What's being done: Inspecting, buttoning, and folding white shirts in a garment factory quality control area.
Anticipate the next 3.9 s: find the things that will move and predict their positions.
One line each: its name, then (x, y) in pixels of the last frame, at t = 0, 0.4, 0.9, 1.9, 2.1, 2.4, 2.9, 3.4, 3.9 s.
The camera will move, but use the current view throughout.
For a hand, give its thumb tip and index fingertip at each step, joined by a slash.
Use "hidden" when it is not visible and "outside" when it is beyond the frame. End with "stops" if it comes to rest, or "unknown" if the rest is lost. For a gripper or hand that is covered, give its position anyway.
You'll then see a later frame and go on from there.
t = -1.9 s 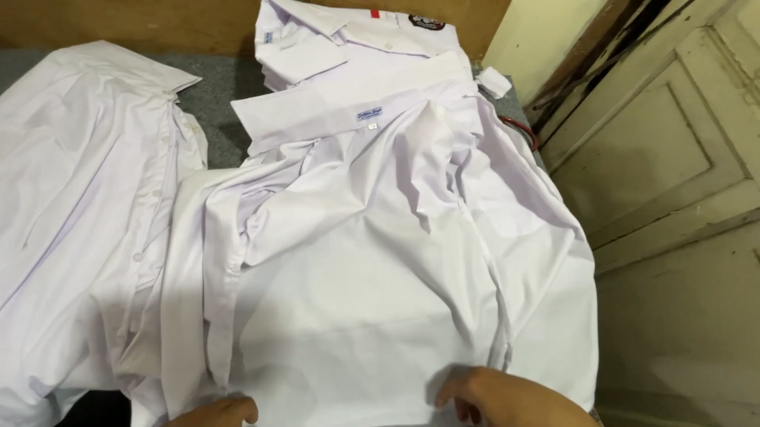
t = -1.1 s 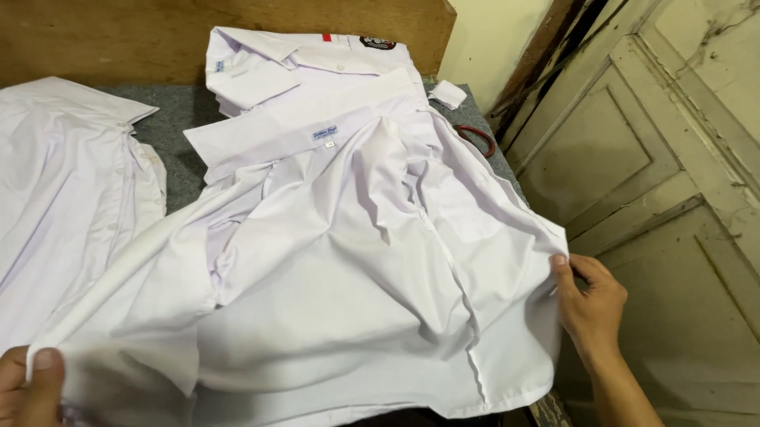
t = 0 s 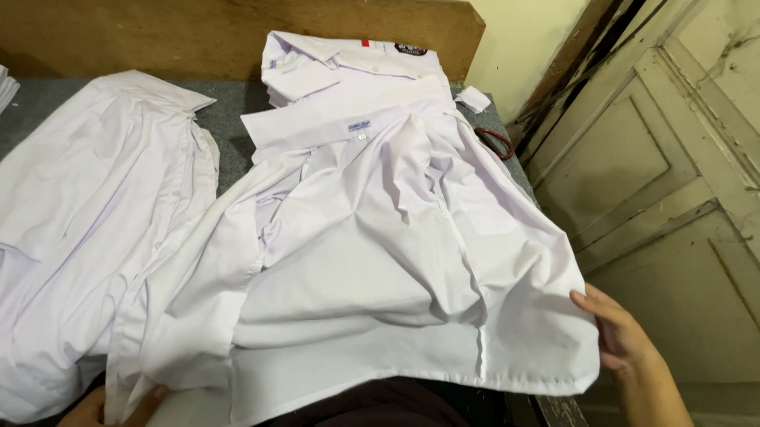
white short-sleeved uniform shirt: (362, 255) (359, 261) (358, 263) (416, 254) (421, 252) (431, 243) (427, 225) (434, 218) (434, 213)
right hand: (576, 295)/(550, 289) (569, 277)/(550, 274) (532, 282)/(570, 254) (459, 288)/(456, 292) (397, 362)/(410, 296) (477, 295)/(470, 291) (497, 274)/(492, 251) (493, 262)/(488, 243) (479, 312)/(476, 293)

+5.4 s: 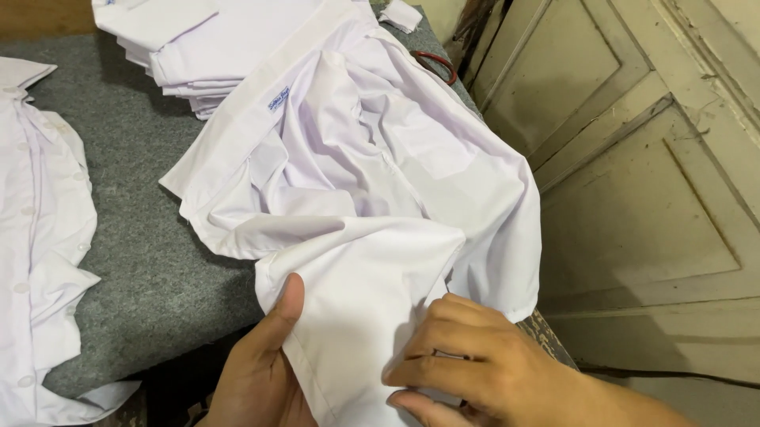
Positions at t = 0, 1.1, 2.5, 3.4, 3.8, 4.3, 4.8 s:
left hand: (299, 278)/(387, 270) (338, 321)/(355, 282) (330, 310)/(327, 248) (380, 337)/(392, 295) (383, 341)/(396, 291) (381, 340)/(387, 293) (389, 347)/(406, 303)
right hand: (391, 401)/(389, 379) (403, 344)/(383, 329) (424, 267)/(416, 259) (412, 338)/(415, 322) (432, 318)/(428, 315) (456, 304)/(452, 291) (419, 331)/(428, 329)

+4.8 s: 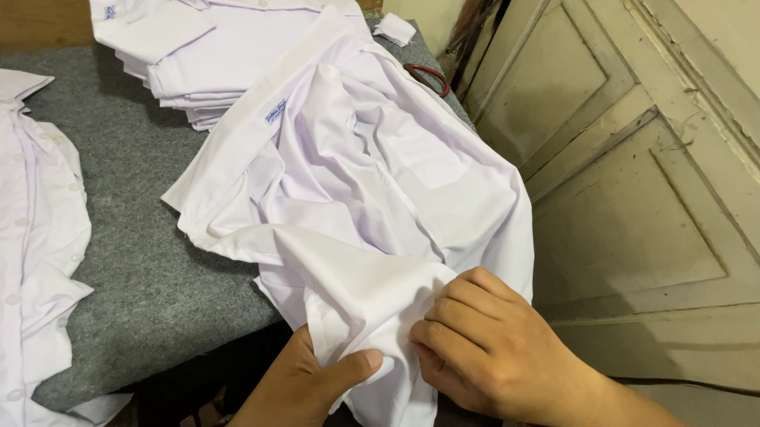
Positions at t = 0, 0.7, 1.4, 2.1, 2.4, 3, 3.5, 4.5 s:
white short-sleeved uniform shirt: (362, 213) (363, 209) (316, 241) (320, 255) (321, 245) (311, 256) (318, 244) (324, 201)
left hand: (381, 355)/(398, 311) (275, 249)/(286, 233) (32, 243)/(70, 231) (185, 153)/(180, 128) (197, 159)/(190, 138) (114, 136)/(81, 172) (207, 159)/(188, 152) (254, 178)/(225, 189)
right hand: (409, 338)/(419, 336) (480, 191)/(516, 150) (497, 273)/(498, 264) (416, 116)/(414, 104) (415, 121)/(414, 106) (452, 122)/(475, 114) (405, 125)/(428, 128) (390, 154)/(389, 127)

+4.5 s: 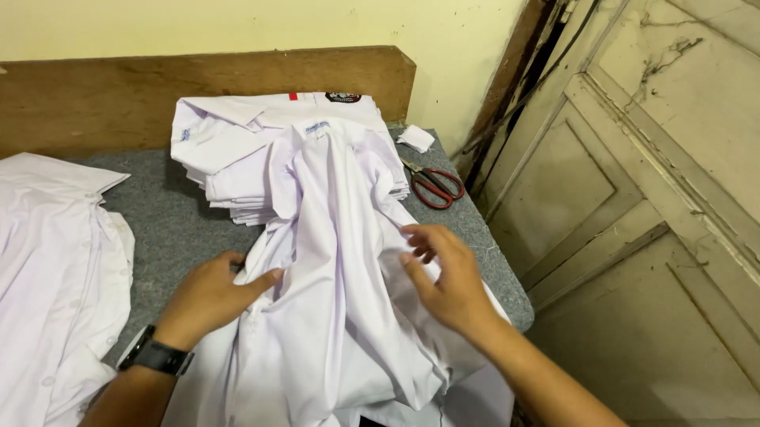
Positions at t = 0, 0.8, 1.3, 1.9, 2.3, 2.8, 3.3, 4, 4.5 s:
white short-sleeved uniform shirt: (338, 297) (339, 303) (325, 320) (315, 319) (327, 312) (331, 319) (286, 312) (282, 299) (325, 293)
left hand: (278, 273)/(251, 278) (233, 290)/(205, 255) (208, 298)/(190, 279) (215, 309)/(192, 290) (200, 316)/(168, 289) (175, 317)/(183, 325) (73, 291)/(51, 298) (97, 252)/(69, 249) outside
right hand: (401, 258)/(401, 233) (273, 262)/(246, 267) (312, 242)/(293, 236) (294, 319)/(291, 301) (463, 218)/(454, 233) (276, 246)/(249, 224) (266, 184)/(248, 155) (259, 211)/(266, 162) (341, 326)/(336, 302)

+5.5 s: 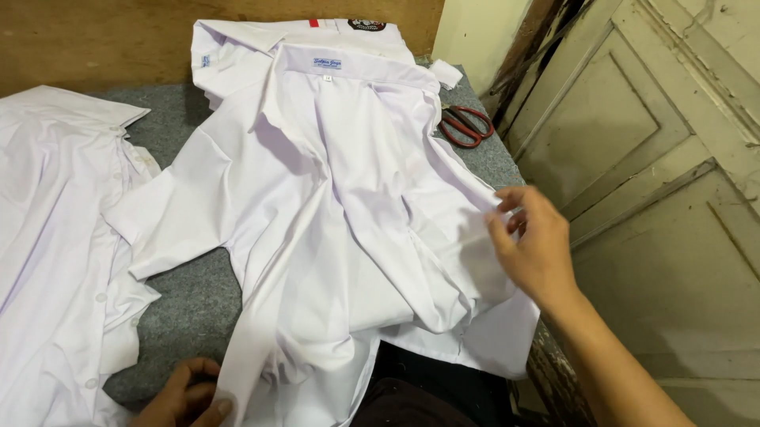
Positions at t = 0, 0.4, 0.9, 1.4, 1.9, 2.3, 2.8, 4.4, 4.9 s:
white short-sleeved uniform shirt: (350, 231) (357, 232) (362, 242) (356, 245) (355, 253) (356, 253) (356, 252) (361, 257) (358, 260)
left hand: (228, 402)/(221, 378) (358, 413)/(377, 357) (236, 241)/(229, 271) (185, 232)/(189, 256) (231, 247)/(233, 240) (219, 239)/(223, 236) (210, 232)/(222, 237) (212, 239)/(220, 240) (203, 235)/(213, 241)
right hand: (489, 224)/(493, 204) (374, 419)/(343, 375) (411, 368)/(412, 335) (449, 424)/outside (348, 379)/(350, 353) (352, 315)/(372, 326) (322, 312)/(329, 291) outside outside

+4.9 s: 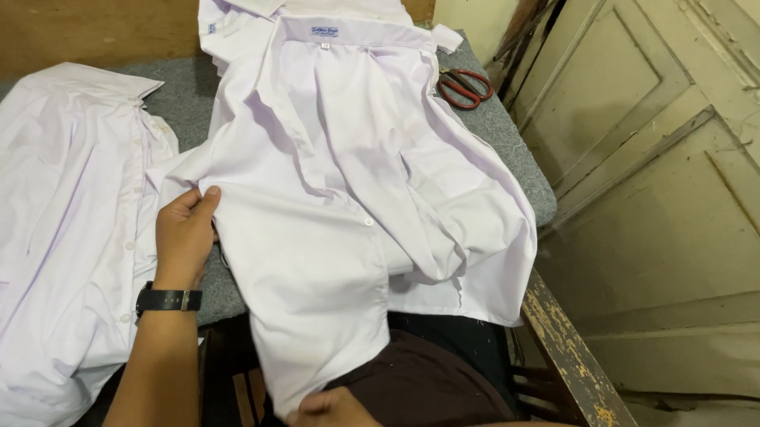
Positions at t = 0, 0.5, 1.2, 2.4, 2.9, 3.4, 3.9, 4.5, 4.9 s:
white short-sleeved uniform shirt: (356, 213) (354, 201) (366, 193) (350, 185) (337, 199) (349, 198) (358, 190) (355, 195) (345, 179)
left hand: (213, 189)/(222, 196) (233, 175)/(201, 171) (421, 88)/(442, 85) (424, 84)/outside (309, 104)/(279, 4) (436, 110)/(423, 97) (439, 68)/(428, 74) (487, 101)/(491, 71) (470, 188)/(482, 170)

